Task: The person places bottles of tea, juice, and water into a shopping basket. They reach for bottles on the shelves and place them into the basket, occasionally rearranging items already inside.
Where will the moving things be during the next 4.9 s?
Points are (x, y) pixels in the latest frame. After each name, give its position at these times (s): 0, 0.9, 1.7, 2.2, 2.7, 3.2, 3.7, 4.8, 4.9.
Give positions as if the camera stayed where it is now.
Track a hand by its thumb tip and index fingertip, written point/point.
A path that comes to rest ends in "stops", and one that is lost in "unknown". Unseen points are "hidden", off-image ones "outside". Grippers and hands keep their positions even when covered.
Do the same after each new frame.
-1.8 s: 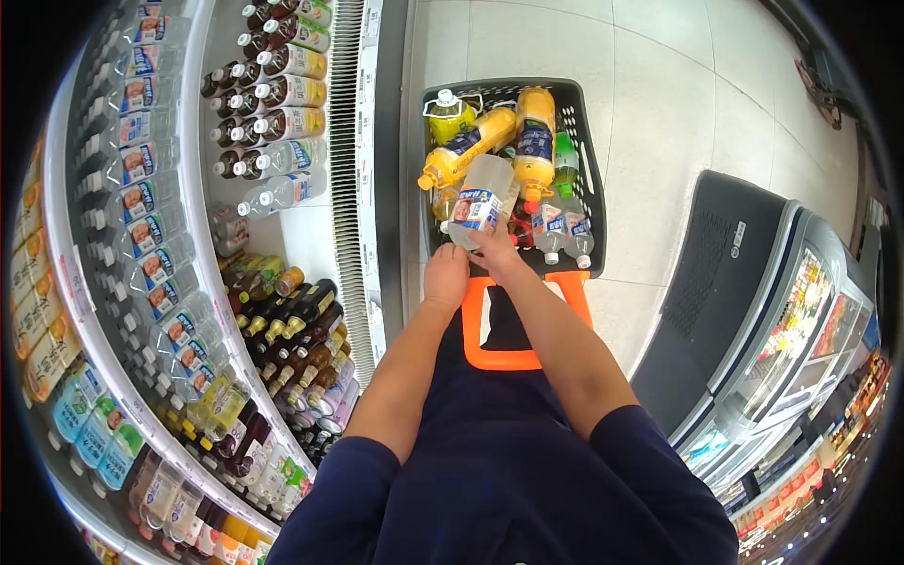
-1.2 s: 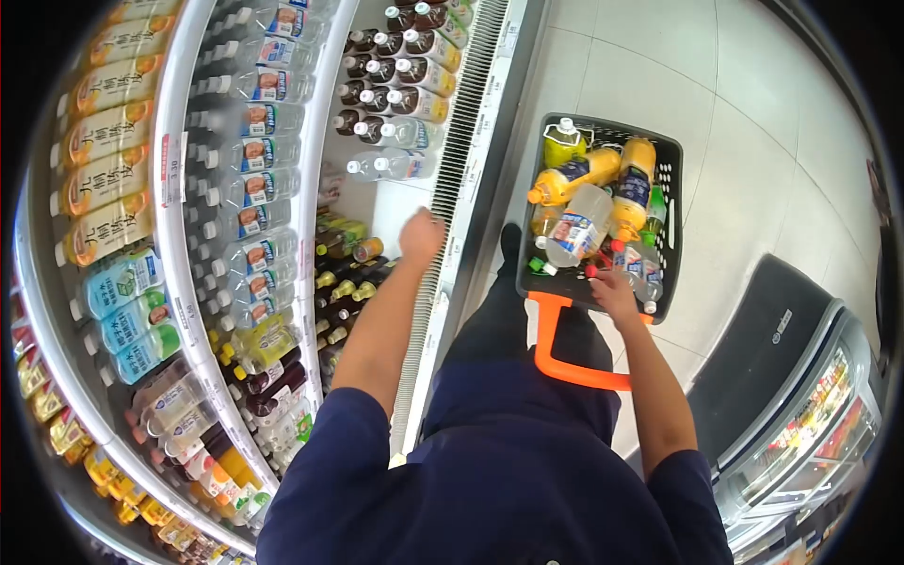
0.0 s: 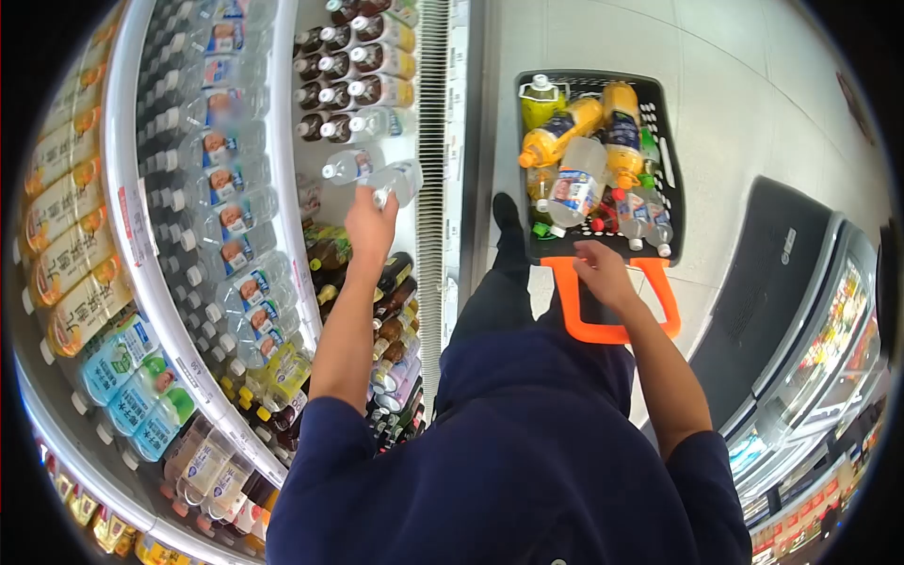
black shopping basket with orange handle: (599, 172) (599, 172) (599, 172) (599, 172) (607, 167) (606, 174) (600, 172) (589, 116) (587, 114)
large clear water bottle: (393, 185) (599, 226) (634, 206) (626, 203) (616, 113) stops
left hand: (392, 194)/(374, 192) (613, 268)/(613, 260) (634, 237)/(632, 223) (624, 243)/(620, 227) (620, 343)/(608, 333) (608, 354)/(598, 342) (611, 337)/(602, 324) (613, 257)/(614, 246) (615, 255)/(617, 245)
right hand: (573, 262)/(578, 245) (625, 221)/(609, 220) (658, 199)/(660, 197) (654, 265)/(661, 248) (645, 348)/(653, 331) (653, 335)/(653, 328) (666, 318)/(662, 314) (680, 234)/(676, 231) (681, 231)/(677, 229)

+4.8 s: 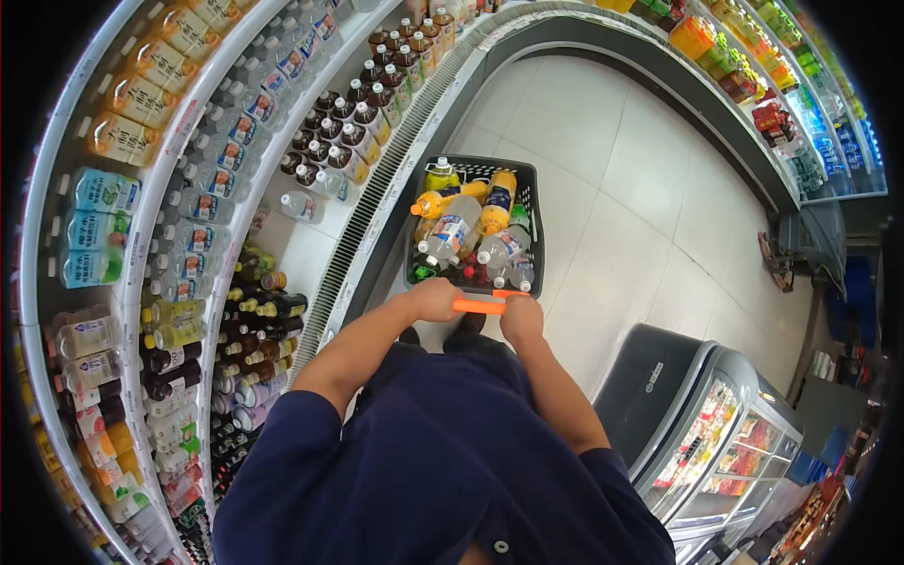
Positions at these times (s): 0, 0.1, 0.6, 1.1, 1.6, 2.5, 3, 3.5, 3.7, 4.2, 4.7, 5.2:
black shopping basket with orange handle: (476, 229) (475, 227) (474, 221) (472, 209) (481, 184) (489, 173) (489, 191) stops
large clear water bottle: (504, 247) (504, 247) (504, 247) (504, 247) (504, 247) (512, 222) (514, 225) (509, 212) (477, 200) (337, 231) (323, 223) (314, 218)
left hand: (451, 311)/(455, 306) (452, 309)/(457, 305) (453, 296)/(450, 291) (451, 277)/(449, 272) (447, 241)/(446, 237) (456, 231)/(451, 226) (490, 213)/(492, 199) (503, 191)/(496, 157) (463, 189)/(449, 148) (341, 215)/(320, 203) (322, 228)/(308, 217) (319, 216)/(300, 214)
right hand: (511, 310)/(509, 309) (511, 307)/(509, 307) (497, 303)/(504, 300) (485, 286)/(491, 284) (482, 253)/(487, 253) (489, 200)/(501, 191) (500, 203)/(498, 197) (507, 171)/(519, 159) (456, 164)/(468, 148) (320, 211)/(329, 200) (308, 214)/(313, 208) (315, 231)/(316, 225)

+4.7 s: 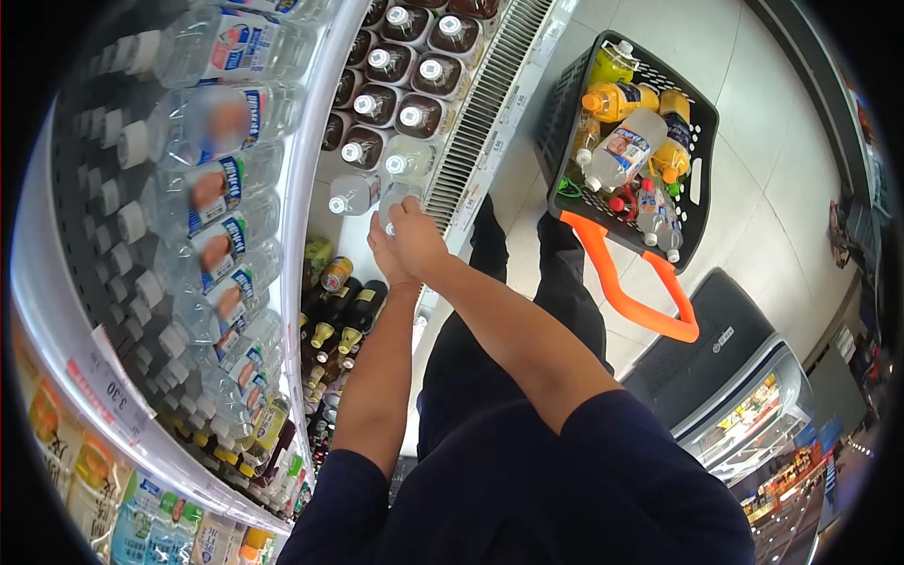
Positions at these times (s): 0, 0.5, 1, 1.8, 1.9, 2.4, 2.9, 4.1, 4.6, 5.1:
large clear water bottle: (624, 150) (624, 150) (627, 147) (661, 146) (672, 156) (536, 241) (399, 311) (374, 243) (408, 262) (408, 262)
left hand: (407, 226)/(378, 211) (400, 215)/(364, 209) (427, 234)/(384, 231) (583, 236)/(575, 218) (587, 241)/(578, 220) (516, 290)/(485, 229) (425, 307)/(408, 275) (388, 246)/(350, 240) (472, 298)/(463, 290) (645, 320)/(645, 310)
right hand: (390, 234)/(394, 219) (412, 267)/(409, 252) (629, 195)/(627, 179) (682, 167)/(689, 143) (696, 188)/(706, 161) (566, 262)/(560, 231) (408, 307)/(398, 300) (385, 278)/(391, 245) (555, 396)/(549, 367) (673, 331)/(678, 323)

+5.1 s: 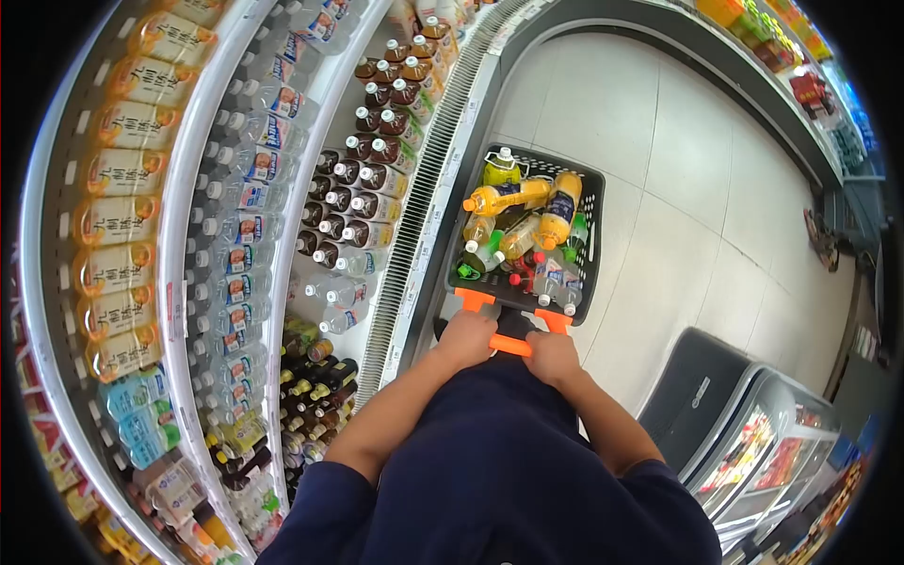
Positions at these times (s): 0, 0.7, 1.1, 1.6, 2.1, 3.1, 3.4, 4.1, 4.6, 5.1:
black shopping basket with orange handle: (525, 234) (532, 227) (541, 208) (553, 191) (561, 168) (561, 156) stops
small clear water bottle: (548, 278) (548, 278) (548, 278) (548, 278) (548, 278) (577, 211) (586, 197) (537, 116) (429, 103) (306, 63)
left hand: (490, 344)/(490, 337) (493, 322)/(488, 317) (497, 294)/(493, 287) (511, 264)/(506, 257) (529, 232)/(524, 225) (583, 196)/(566, 192) (580, 205)/(568, 198) (545, 87)/(544, 96) (410, 73)/(421, 88) (313, 44)/(304, 56)
right hand: (527, 353)/(534, 348) (527, 335)/(537, 328) (531, 310)/(543, 305) (543, 281)/(554, 276) (563, 250)/(573, 246) (572, 207)/(578, 203) (592, 193)/(602, 188) (552, 71)/(544, 72) (422, 63)/(421, 65) (328, 72)/(331, 46)

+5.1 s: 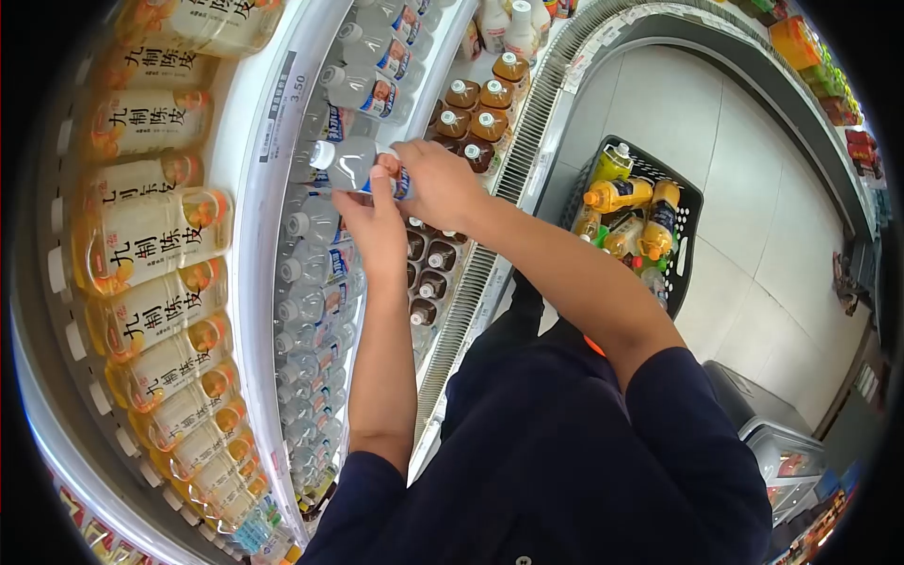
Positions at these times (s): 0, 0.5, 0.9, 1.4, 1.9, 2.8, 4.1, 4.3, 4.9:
small clear water bottle: (362, 165) (345, 143) (346, 133) stops
small clear water bottle: (654, 285) (654, 285) (654, 285) (654, 285) (654, 285) (653, 285) (536, 236) (452, 204) (337, 175)
left hand: (379, 167)/(362, 168) (375, 168)/(352, 153) (375, 157)/(362, 142) (376, 154)/(365, 138) (384, 164)/(368, 152) (630, 310)/(630, 299) (559, 252)/(541, 227) (486, 218)/(456, 212) (391, 211)/(364, 203)
right hand: (403, 201)/(401, 152) (376, 165)/(369, 125) (377, 155)/(379, 117) (377, 153)/(381, 123) (410, 163)/(406, 129) (653, 294)/(659, 299) (557, 289)/(568, 250) (482, 255)/(499, 208) (373, 203)/(369, 154)

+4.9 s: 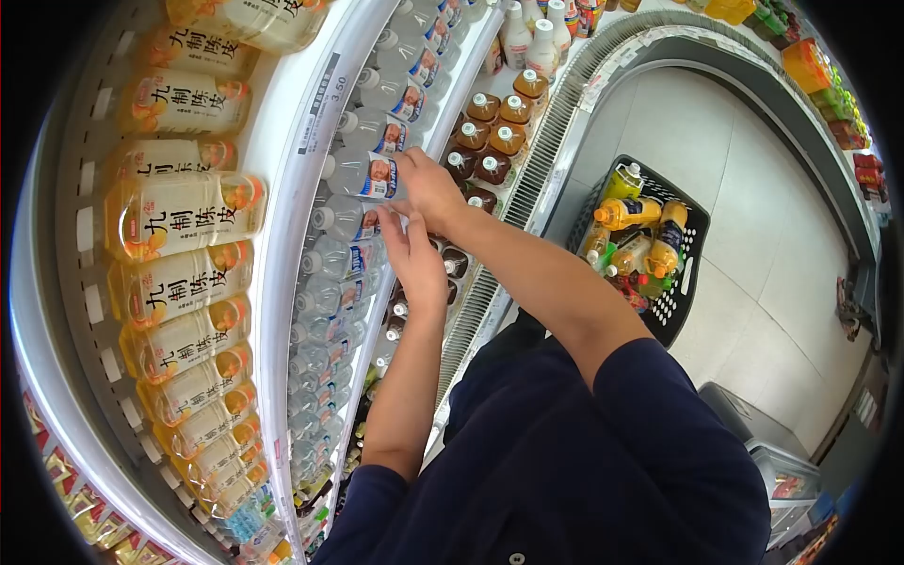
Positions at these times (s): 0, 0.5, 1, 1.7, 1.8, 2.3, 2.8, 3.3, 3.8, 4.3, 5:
small clear water bottle: (363, 175) (367, 173) (365, 178) (385, 193) (385, 193) (385, 193) (385, 193) (385, 193) hidden hidden hidden
amber tea bottle with cream label: (597, 240) (597, 240) (597, 240) (597, 240) (597, 240) (600, 240) (610, 264) (610, 251) (441, 182) (160, 116) (192, 121)
left hand: (415, 213)/(388, 203) (369, 180)/(328, 174) (347, 173)/(323, 166) (600, 300)/(599, 295) (604, 306)/(602, 298) (602, 253)/(593, 249) (617, 278)/(617, 268) (618, 253)/(606, 226) (461, 225)/(337, 181) (214, 245)/(178, 199) (264, 234)/(222, 195)
right hand: (396, 205)/(396, 157) (397, 199)/(399, 158) (405, 199)/(398, 167) (636, 321)/(641, 316) (642, 323)/(647, 318) (641, 325)/(644, 316) (619, 272)/(621, 241) (617, 285)/(633, 264) (487, 278)/(490, 183) (172, 196)/(168, 134) (218, 182)/(197, 114)

